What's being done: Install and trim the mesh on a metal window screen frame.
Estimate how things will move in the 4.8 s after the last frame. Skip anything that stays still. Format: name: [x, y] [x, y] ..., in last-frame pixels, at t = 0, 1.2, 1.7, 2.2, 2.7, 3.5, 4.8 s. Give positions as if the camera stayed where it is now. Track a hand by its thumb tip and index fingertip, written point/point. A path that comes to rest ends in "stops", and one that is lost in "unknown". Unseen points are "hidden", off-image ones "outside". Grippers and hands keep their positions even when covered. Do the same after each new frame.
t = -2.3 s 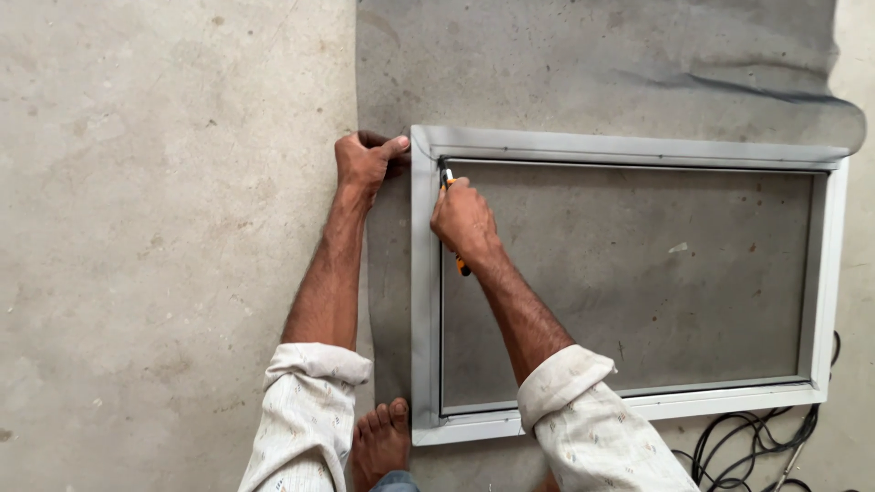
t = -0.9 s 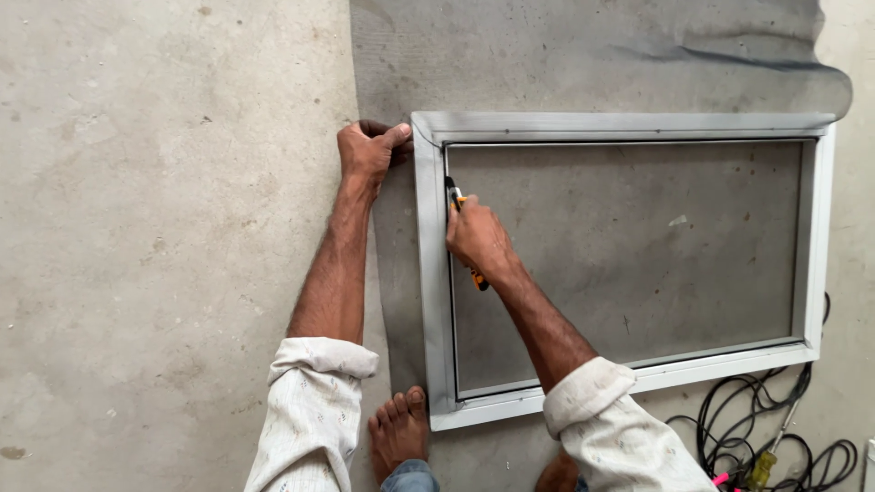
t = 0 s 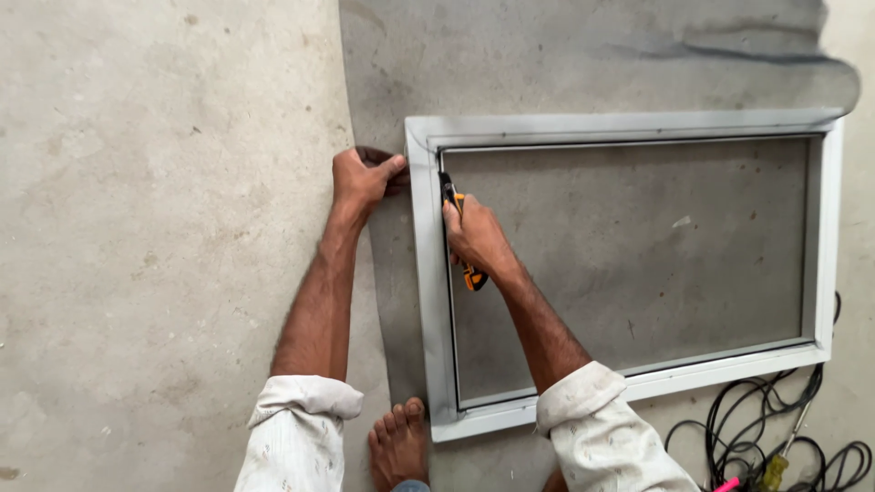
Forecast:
grey screen mesh sheet: [602, 205] [599, 213] [597, 209] [597, 214] [592, 214] [592, 226] [585, 224]
left hand: [401, 159]/[395, 161] [404, 175]/[390, 176] [405, 181]/[394, 183] [409, 177]/[400, 181] [406, 178]/[394, 180] stops

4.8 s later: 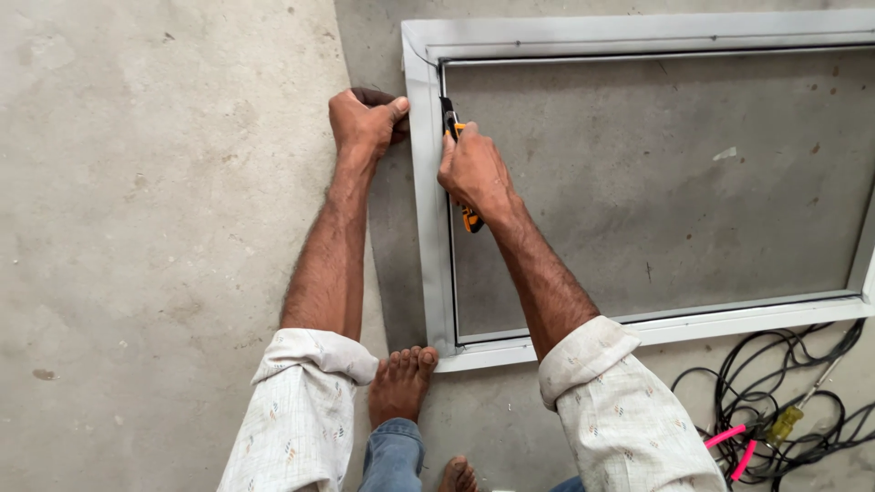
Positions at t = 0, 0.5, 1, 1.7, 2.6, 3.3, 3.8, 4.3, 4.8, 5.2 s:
orange and black utility knife: [461, 165] [460, 168] [461, 180] [459, 190] [459, 203] [462, 211] [465, 225] [465, 244] [467, 268] [467, 265]
left hand: [403, 97]/[392, 102] [403, 100]/[393, 104] [406, 99]/[398, 102] [409, 112]/[397, 116] [405, 111]/[397, 117] [416, 136]/[403, 138] [413, 138]/[400, 139] [412, 137]/[400, 139] [410, 135]/[401, 137] [418, 164]/[406, 163]
right hand: [442, 137]/[458, 149] [445, 146]/[461, 149] [447, 159]/[462, 162] [445, 167]/[459, 174] [447, 182]/[459, 189] [450, 190]/[463, 196] [451, 207]/[463, 215] [454, 226]/[464, 234] [455, 246]/[467, 251] [456, 244]/[469, 253]

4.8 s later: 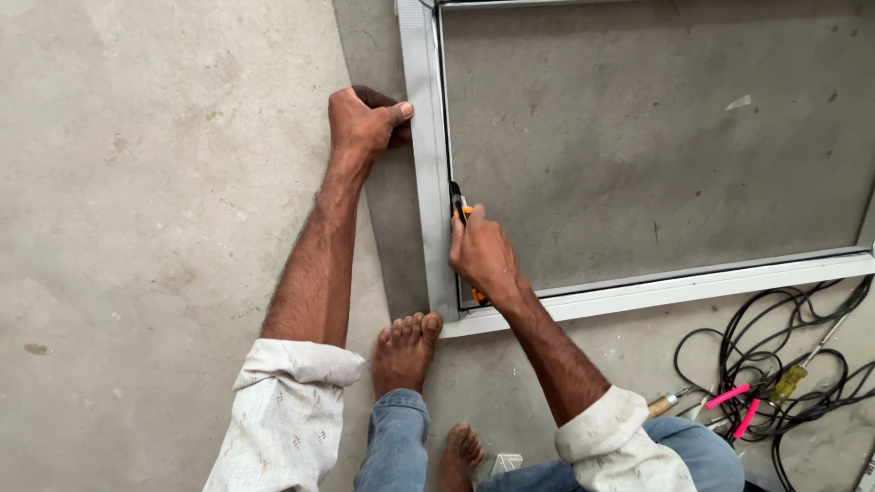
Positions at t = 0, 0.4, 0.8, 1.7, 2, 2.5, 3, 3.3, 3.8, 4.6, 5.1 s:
orange and black utility knife: [468, 241] [468, 237] [469, 246] [471, 268] [472, 273] [475, 293] [475, 304] [476, 314] [478, 326] [477, 346] [477, 360]
left hand: [406, 99]/[396, 103] [415, 131]/[402, 130] stops
right hand: [455, 218]/[468, 222] [455, 216]/[469, 225] [456, 225]/[470, 231] [458, 250]/[473, 253] [459, 259]/[474, 262] [463, 274]/[476, 279] [463, 288]/[478, 292] [462, 299]/[478, 303] [464, 311]/[479, 315] [464, 332]/[478, 335] [463, 342]/[480, 344]

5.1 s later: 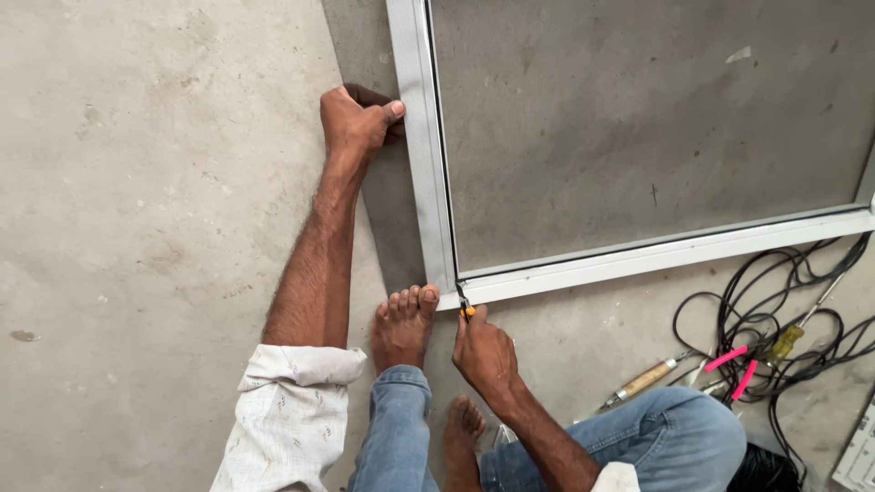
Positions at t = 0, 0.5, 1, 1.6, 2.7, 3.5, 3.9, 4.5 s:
orange and black utility knife: [473, 338] [475, 344] [477, 341] [493, 317] [478, 201] [499, 247] [504, 255] [504, 265]
grey screen mesh sheet: [615, 87] [614, 86] [613, 79] [609, 79] [613, 83] [632, 94] [637, 104] [632, 109]
left hand: [397, 101]/[383, 104] [402, 101]/[389, 105] [398, 105]/[387, 106] [399, 202]/[392, 198] [428, 250]/[427, 248] [417, 251]/[418, 251] [414, 256]/[410, 253] [404, 258]/[403, 257]
right hand: [458, 320]/[475, 321] [461, 328]/[477, 329] [463, 328]/[479, 330] [482, 304]/[492, 311] [472, 180]/[470, 177] [494, 258]/[492, 222] [496, 259]/[493, 232] [491, 264]/[485, 234]

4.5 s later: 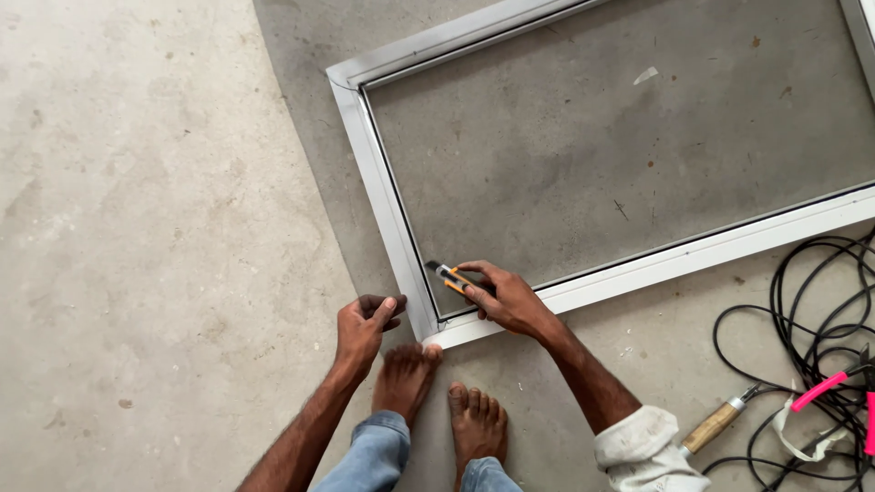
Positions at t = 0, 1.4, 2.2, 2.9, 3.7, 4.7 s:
orange and black utility knife: [463, 286] [596, 399] stops
pink-handled cutting pliers: [845, 402] [796, 414] [472, 384] [472, 378] [463, 376] [457, 372]
grey screen mesh sheet: [561, 137] [556, 152] [548, 157] stops
left hand: [391, 301]/[396, 304] [406, 332]/[407, 332] [410, 337]/[416, 346] [407, 337]/[415, 347] stops
right hand: [466, 294]/[462, 271] outside/[840, 403] [480, 391]/[453, 393] [489, 379]/[451, 399] [478, 380]/[453, 397] [472, 376]/[439, 393]

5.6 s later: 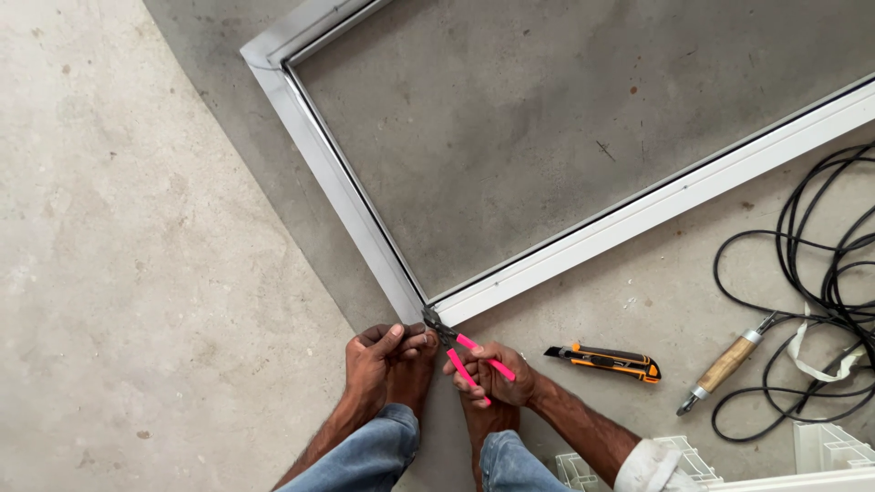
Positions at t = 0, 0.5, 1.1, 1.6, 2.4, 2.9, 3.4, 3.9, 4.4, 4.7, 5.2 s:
pink-handled cutting pliers: [459, 348] [459, 350] [457, 348] [453, 355] [451, 357] [450, 350] [455, 350] [465, 321] [454, 319] [449, 320] [449, 311]
left hand: [396, 325]/[408, 331] [394, 325]/[404, 331] [394, 326]/[405, 332] [393, 326]/[402, 332] [394, 327]/[404, 335] [392, 327]/[403, 333] [384, 324]/[396, 329] [374, 313]/[391, 322] [384, 317]/[397, 327] [386, 317]/[398, 327] [363, 302]/[377, 313]
right hand: [477, 349]/[448, 373] [474, 349]/[441, 374] [472, 350]/[447, 372] [467, 356]/[434, 376] [466, 360]/[438, 378] [466, 351]/[436, 371] [473, 348]/[436, 370] [473, 361]/[491, 300] [459, 347]/[477, 300] [458, 344]/[474, 308] [451, 343]/[472, 285]

